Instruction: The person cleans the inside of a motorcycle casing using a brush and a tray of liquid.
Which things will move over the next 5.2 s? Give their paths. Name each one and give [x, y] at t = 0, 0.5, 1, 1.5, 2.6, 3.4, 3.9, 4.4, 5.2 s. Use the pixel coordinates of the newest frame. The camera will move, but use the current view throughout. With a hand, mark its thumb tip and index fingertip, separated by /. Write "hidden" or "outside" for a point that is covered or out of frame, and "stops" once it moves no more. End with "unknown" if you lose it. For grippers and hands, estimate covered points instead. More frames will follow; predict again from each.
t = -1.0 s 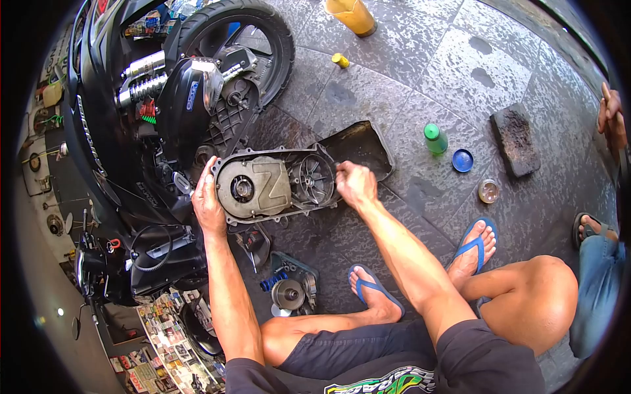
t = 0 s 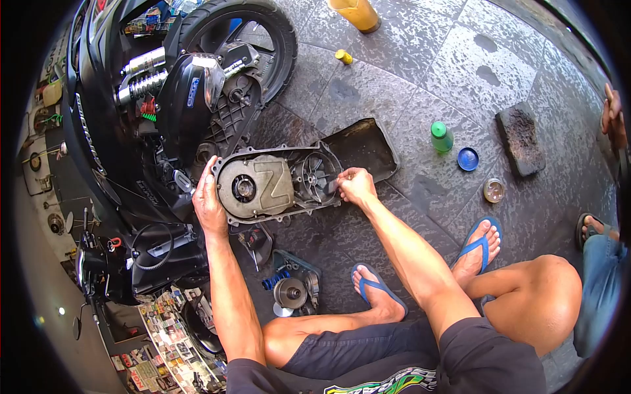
metal motorcycle transmission cover: [278, 183] [276, 183] [274, 184] [270, 188] [279, 191] [273, 181] [276, 168] [270, 172] [272, 175]
small cleaning brush: [338, 178] [327, 188] [331, 179] [340, 187] [348, 186] [353, 173] [380, 154] [382, 175] [268, 170]
left hand: [209, 172]/[216, 155] [209, 170]/[216, 154] [211, 169]/[216, 152] [243, 155]/[237, 140] [259, 156]/[252, 136] [230, 149]/[229, 135] [211, 113]/[222, 120] [205, 123]/[219, 133] [192, 134]/[213, 141]
right hand: [341, 177]/[340, 178] [332, 190]/[325, 183] [337, 178]/[333, 175] [343, 187]/[338, 184] [356, 192]/[349, 185] [351, 176]/[351, 169] [373, 154]/[374, 148] [377, 174]/[377, 168] [279, 175]/[275, 163]

